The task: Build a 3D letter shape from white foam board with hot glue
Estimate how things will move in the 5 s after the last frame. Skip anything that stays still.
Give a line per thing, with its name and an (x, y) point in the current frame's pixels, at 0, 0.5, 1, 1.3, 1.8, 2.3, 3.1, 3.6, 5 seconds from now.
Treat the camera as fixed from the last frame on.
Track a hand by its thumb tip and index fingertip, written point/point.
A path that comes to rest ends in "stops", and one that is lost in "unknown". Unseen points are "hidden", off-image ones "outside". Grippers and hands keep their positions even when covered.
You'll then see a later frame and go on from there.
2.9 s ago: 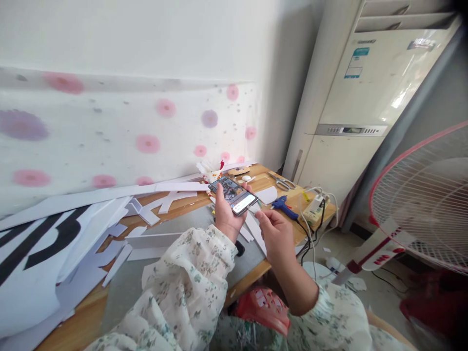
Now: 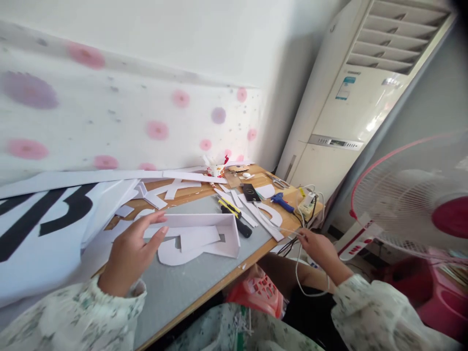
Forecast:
white charging cable: (301, 244) (304, 228) (310, 227) stops
white foam letter with side walls: (199, 238) (199, 238) (196, 240) (190, 242) (197, 232) stops
short white foam board strip: (200, 238) (200, 238) (200, 238) (200, 238) (199, 236) (199, 242) (205, 238) (208, 238) (219, 245)
black utility knife: (238, 223) (238, 223) (238, 223) (238, 223) (236, 219) (234, 222) (256, 215) (258, 218) (243, 218)
left hand: (164, 226)/(164, 213) (156, 224)/(156, 215) (154, 230)/(149, 213) (139, 232)/(135, 218) (189, 253)/(197, 238) (188, 255)/(196, 238) (195, 248)/(203, 227) (200, 246)/(207, 230) (207, 244)/(211, 239)
right hand: (299, 237)/(297, 238) (303, 232)/(304, 227) (237, 258)/(240, 237) (237, 250)/(234, 235) (242, 226)/(240, 220) (241, 229)/(237, 219) (253, 226)/(249, 219) (250, 231)/(248, 226) (238, 238)/(237, 233)

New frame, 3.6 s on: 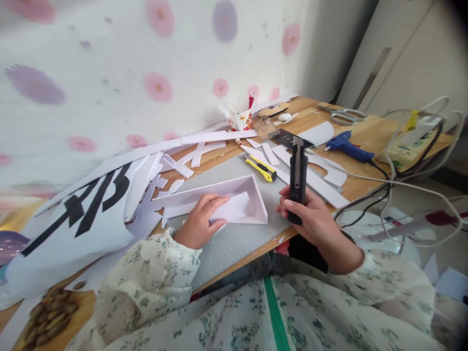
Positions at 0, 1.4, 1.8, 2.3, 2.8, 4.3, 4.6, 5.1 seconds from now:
short white foam board strip: (230, 209) (244, 219) (245, 220) (246, 220) (267, 275) (270, 306) stops
black utility knife: (298, 181) (274, 183) (276, 182) (276, 183) (308, 205) (290, 276) (291, 286) (291, 291)
left hand: (224, 216)/(229, 199) (230, 214)/(234, 209) (230, 214)/(235, 208) (229, 215)/(233, 209) (262, 283)/(257, 263) (295, 344)/(267, 266) stops
right hand: (284, 201)/(283, 193) (267, 209)/(267, 202) (268, 209)/(267, 202) (268, 204)/(268, 198) (272, 247)/(275, 233) (295, 278)/(290, 280) (291, 279)/(289, 284) (293, 280)/(290, 286)

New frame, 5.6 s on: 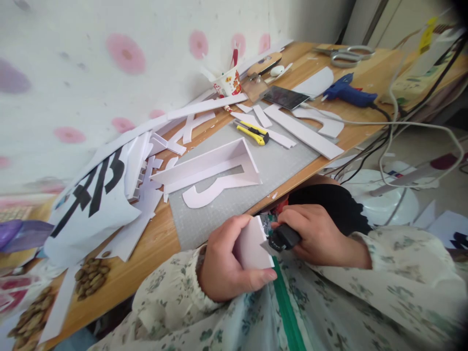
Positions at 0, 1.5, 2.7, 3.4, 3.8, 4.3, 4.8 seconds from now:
short white foam board strip: (254, 244) (255, 252) (253, 249) (256, 254) (257, 255) (256, 248) (256, 248)
black utility knife: (282, 238) (277, 222) (279, 235) (278, 230) (278, 229) (286, 212) (288, 204)
left hand: (283, 276)/(258, 223) (281, 281)/(259, 233) (278, 277)/(257, 230) (283, 284)/(260, 234) (284, 284)/(261, 234) (280, 273)/(259, 230) (281, 275)/(259, 227)
right hand: (281, 226)/(280, 230) (282, 226)/(280, 226) (283, 231)/(282, 235) (282, 229)/(282, 233) (282, 227)/(282, 231) (271, 219)/(271, 221) (268, 221)/(269, 222)

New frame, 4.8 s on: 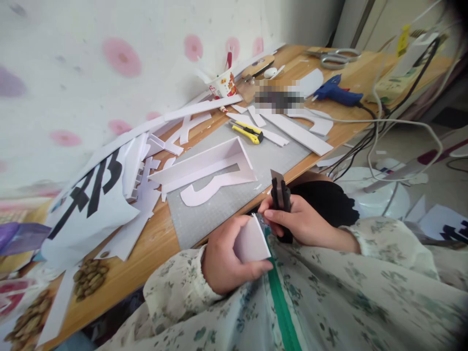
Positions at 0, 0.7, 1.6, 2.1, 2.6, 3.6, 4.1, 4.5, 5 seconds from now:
short white foam board strip: (252, 241) (253, 230) (246, 234) (246, 235) (247, 238) (249, 240) (247, 243) (236, 244) (237, 246)
black utility knife: (281, 198) (282, 215) (273, 227) (271, 223) (270, 212) (270, 217) (271, 213) (275, 203) (274, 202)
left hand: (275, 264)/(254, 221) (259, 242)/(264, 222) (262, 252)/(246, 215) (263, 253)/(246, 217) (263, 258)/(247, 219) (265, 262)/(250, 221) (259, 268)/(256, 227) (229, 228)/(261, 229) (245, 225)/(260, 240)
right hand: (262, 214)/(263, 216) (267, 221)/(261, 218) (275, 227)/(276, 229) (274, 225)/(274, 226) (273, 219)/(271, 218) (275, 223)/(272, 222) (265, 217)/(270, 220) (258, 218)/(258, 217) (255, 219)/(252, 214)

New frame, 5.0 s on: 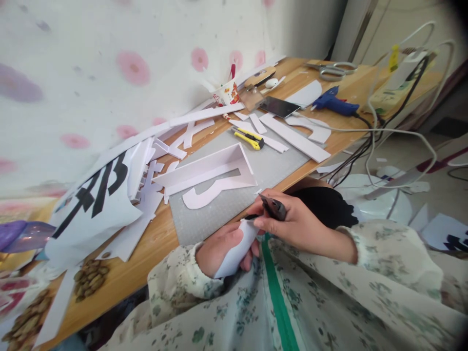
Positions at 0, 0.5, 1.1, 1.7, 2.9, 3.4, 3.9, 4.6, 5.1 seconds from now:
short white foam board strip: (237, 249) (244, 256) (241, 219) (232, 183) (234, 183) (235, 183) (235, 183) (234, 183) (231, 184)
black utility knife: (273, 207) (282, 196) (282, 197) (276, 181) (274, 188) (273, 183) (272, 183) (254, 169) (256, 169)
left hand: (245, 228)/(259, 244) (254, 240)/(268, 244) (234, 221)/(228, 229) (222, 183)/(224, 185) (226, 182)/(227, 184) (227, 183)/(223, 189) (226, 184)/(223, 190) (226, 184)/(226, 186) (212, 184)/(217, 186)
right hand: (255, 223)/(252, 217) (262, 215)/(267, 217) (264, 208)/(266, 207) (262, 192)/(257, 181) (261, 198)/(257, 183) (259, 195)/(257, 182) (257, 195)/(255, 181) (246, 174)/(250, 178) (247, 175)/(251, 178)

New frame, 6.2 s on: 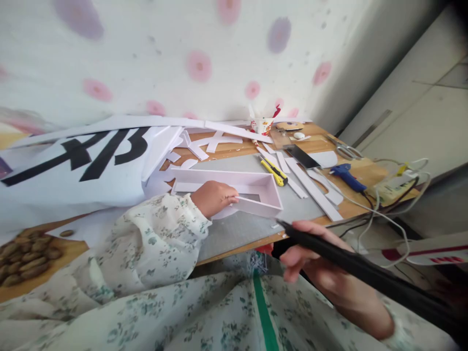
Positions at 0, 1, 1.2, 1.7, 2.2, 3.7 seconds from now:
black utility knife: (358, 268) (277, 233) (275, 232) (274, 233) (273, 235) (269, 230)
right hand: (323, 267)/(297, 222) (245, 220)/(251, 215) (244, 220)/(250, 215) (243, 220)/(249, 215) (242, 221)/(248, 216) (239, 217)/(246, 214)

